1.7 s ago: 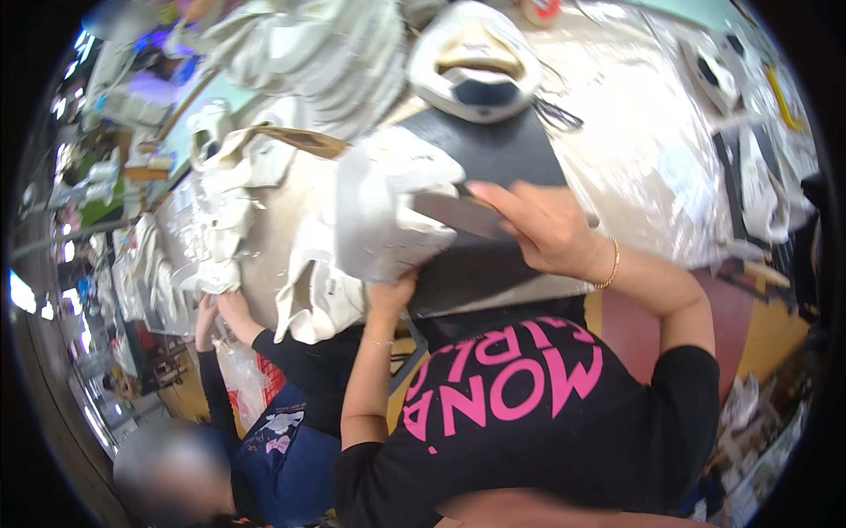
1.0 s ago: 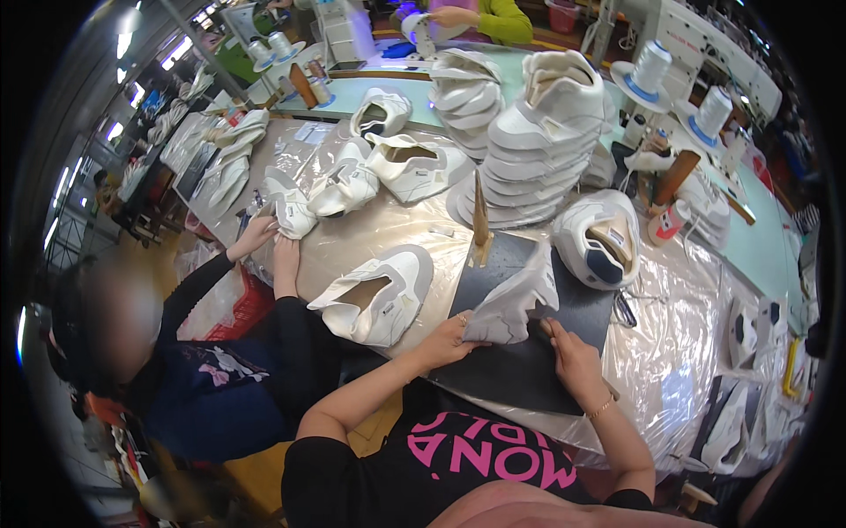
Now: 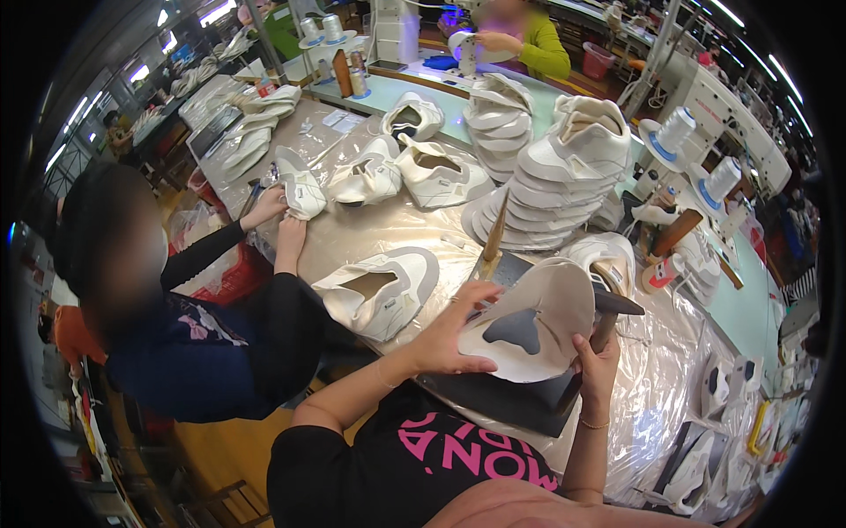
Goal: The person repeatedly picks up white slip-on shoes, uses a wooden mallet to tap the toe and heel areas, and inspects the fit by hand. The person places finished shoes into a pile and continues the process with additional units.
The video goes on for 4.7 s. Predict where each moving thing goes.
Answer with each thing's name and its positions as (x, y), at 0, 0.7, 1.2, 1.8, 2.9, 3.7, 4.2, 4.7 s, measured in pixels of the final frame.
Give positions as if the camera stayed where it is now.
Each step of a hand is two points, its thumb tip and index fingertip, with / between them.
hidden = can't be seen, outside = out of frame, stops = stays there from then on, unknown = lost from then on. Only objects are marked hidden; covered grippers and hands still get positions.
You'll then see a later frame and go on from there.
wooden-handled hammer: (598, 343) (603, 332) (566, 373) (559, 327) (532, 359) (524, 343) (519, 369) (516, 383)
white shoe upper with navy heel: (531, 323) (538, 316) (545, 277) (528, 269) (485, 299) (471, 301) (450, 333) (451, 330)
left hand: (493, 367)/(497, 294) (523, 341)/(539, 281) (537, 280)/(544, 247) (522, 253)/(527, 252) (459, 340)/(467, 287) (446, 347)/(449, 290) (437, 395)/(438, 332) (438, 393)/(437, 329)
right hand: (574, 334)/(588, 335) (595, 317)/(602, 307) (554, 362)/(562, 333) (543, 322)/(545, 290) (514, 343)/(515, 312) (511, 342)/(505, 311) (500, 362)/(491, 329) (491, 374)/(480, 342)

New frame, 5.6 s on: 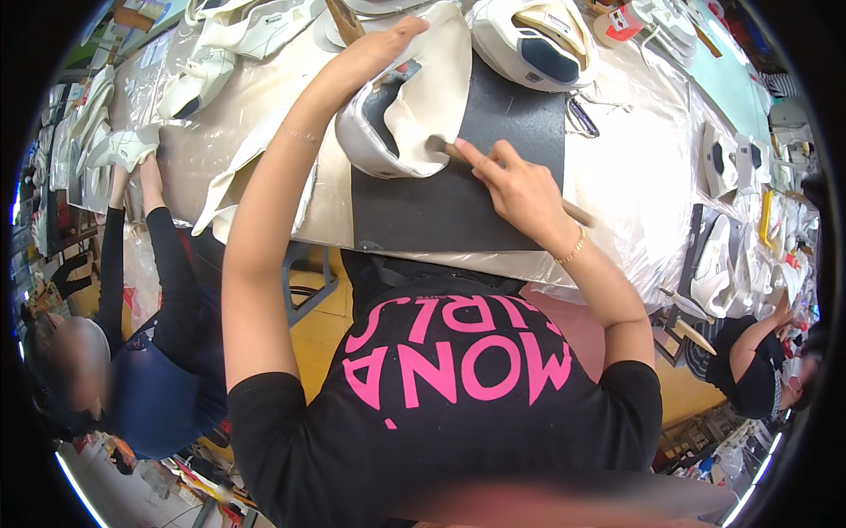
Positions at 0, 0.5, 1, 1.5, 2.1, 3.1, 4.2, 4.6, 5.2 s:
wooden-handled hammer: (513, 178) (495, 136) (496, 134) (484, 134) (528, 197) (495, 199) (472, 196) (512, 183) (603, 200)
white shoe upper with navy heel: (407, 99) (408, 96) (408, 93) (407, 92) (417, 112) (390, 190) (387, 190) (399, 174) (443, 140)
left hand: (416, 23)/(423, 35) (431, 19)/(432, 30) (423, 18)/(414, 52) (422, 18)/(417, 49) (437, 61)/(425, 62) (394, 247)/(384, 223) (394, 249)/(392, 216) (393, 236)/(392, 211) (463, 104)/(457, 78)
right hand: (491, 168)/(466, 133) (481, 148)/(457, 109) (482, 137)/(448, 107) (460, 121)/(423, 90) (503, 187)/(478, 156) (477, 191)/(443, 157) (454, 196)/(409, 171) (489, 182)/(466, 149) (595, 209)/(602, 178)

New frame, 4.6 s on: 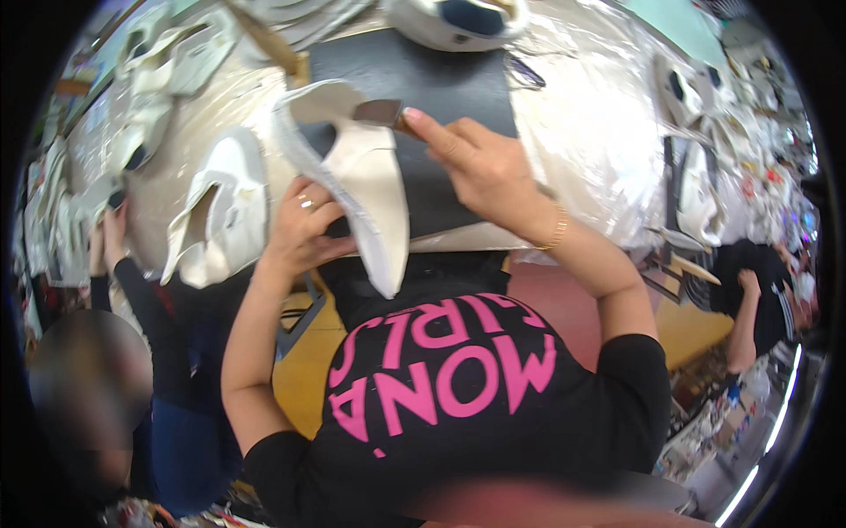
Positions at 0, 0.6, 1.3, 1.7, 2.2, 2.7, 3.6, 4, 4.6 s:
wooden-handled hammer: (456, 148) (564, 149) (569, 166) stops
white shoe upper with navy heel: (346, 172) (380, 125) (374, 122) (381, 121) (371, 107) (356, 136) (374, 136) (388, 150) (366, 127)
left hand: (356, 235)/(347, 210) (391, 83)/(381, 60) (368, 189)/(361, 157) (373, 182)/(367, 150) (296, 207)/(292, 152) (396, 196)/(379, 153) (292, 186)/(316, 170) (322, 205)/(325, 209) (329, 159)/(380, 168)
right hand: (438, 157)/(405, 127) (560, 161)/(559, 128) (398, 185)/(397, 115) (396, 181)/(404, 117) (460, 122)/(453, 92) (415, 244)/(429, 172) (500, 182)/(501, 169) (449, 175)/(414, 168) (425, 137)/(388, 162)

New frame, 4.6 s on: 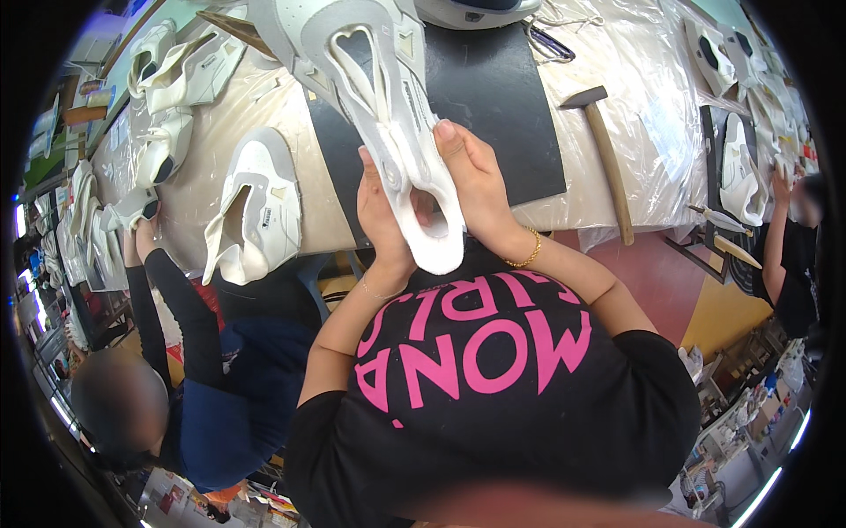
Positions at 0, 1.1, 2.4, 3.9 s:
white shoe upper with navy heel: (386, 119) outside outside hidden
left hand: (352, 153)/(406, 157) (323, 2)/outside outside (459, 87)/(448, 49)
right hand: (446, 124)/(413, 151) outside outside unknown

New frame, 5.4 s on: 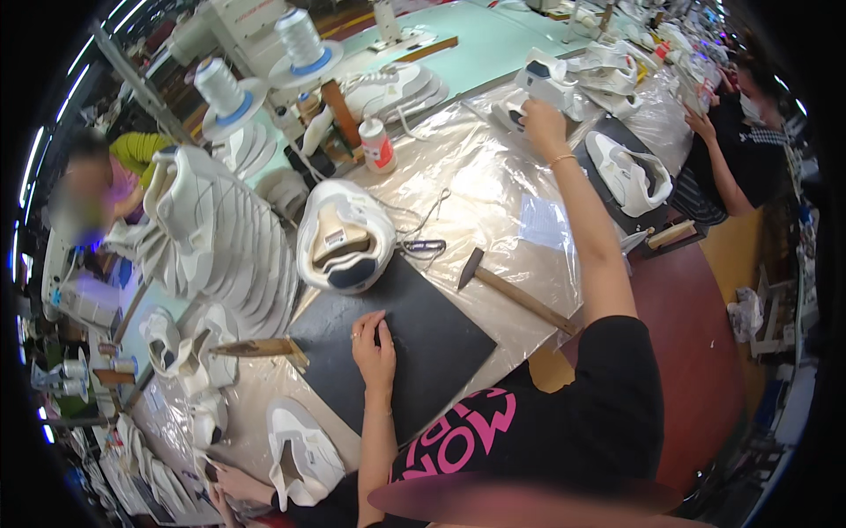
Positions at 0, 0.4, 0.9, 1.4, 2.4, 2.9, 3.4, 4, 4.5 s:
white shoe upper with navy heel: (516, 116) (461, 255) (359, 217) stops
white shoe upper with navy heel: (553, 86) (479, 192) (464, 219) (491, 129) (457, 312) (440, 350) (540, 220) (484, 256) (484, 256)
left hand: (382, 322)/(383, 311) (405, 316)/(416, 303) (437, 298)/(448, 290) (450, 291)/(456, 283) (455, 313)/(464, 270) (453, 392)/(443, 330) (458, 328)/(461, 302) (408, 297)/(437, 306) (440, 290)/(459, 304)
right hand: (523, 119)/(527, 111) (469, 271)/(467, 257) (453, 204)/(454, 156) (500, 86)/(509, 82) (499, 306)/(486, 279) (457, 312)/(435, 297) (543, 181)/(536, 166) (301, 266)/(292, 250) (181, 248)/(183, 237)

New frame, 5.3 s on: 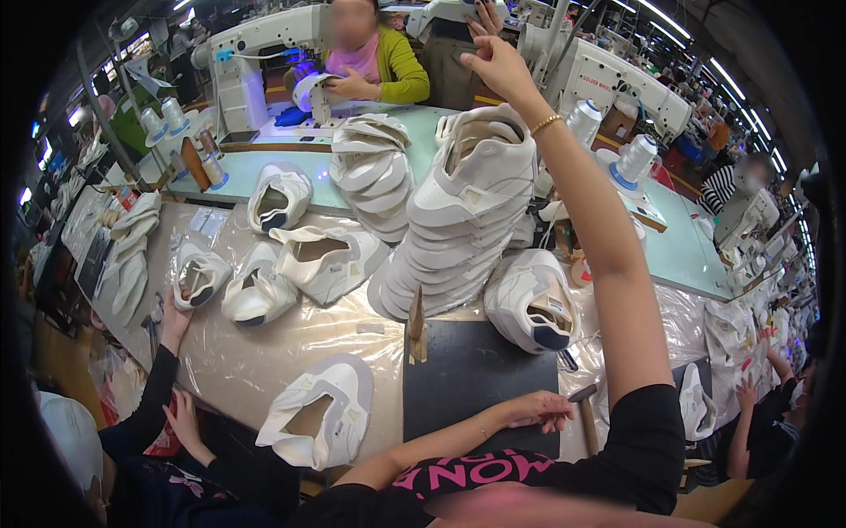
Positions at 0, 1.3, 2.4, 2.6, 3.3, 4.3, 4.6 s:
white shoe upper with navy heel: (447, 18) (522, 101) (495, 268) (491, 271) (566, 273) (520, 354) (517, 355)
left hand: (567, 402)/(568, 418) (566, 409)/(568, 411) (561, 411)/(569, 399) (561, 413)/(568, 400) (555, 413)/(553, 414) (523, 419)/(516, 339) (472, 386)/(473, 306)
right hand: (461, 57)/(478, 41) (499, 92)/(566, 56) (488, 311)/(563, 245) (486, 315)/(552, 246) (596, 331)/(628, 260) (539, 429)/(567, 378) (562, 420)/(623, 353)

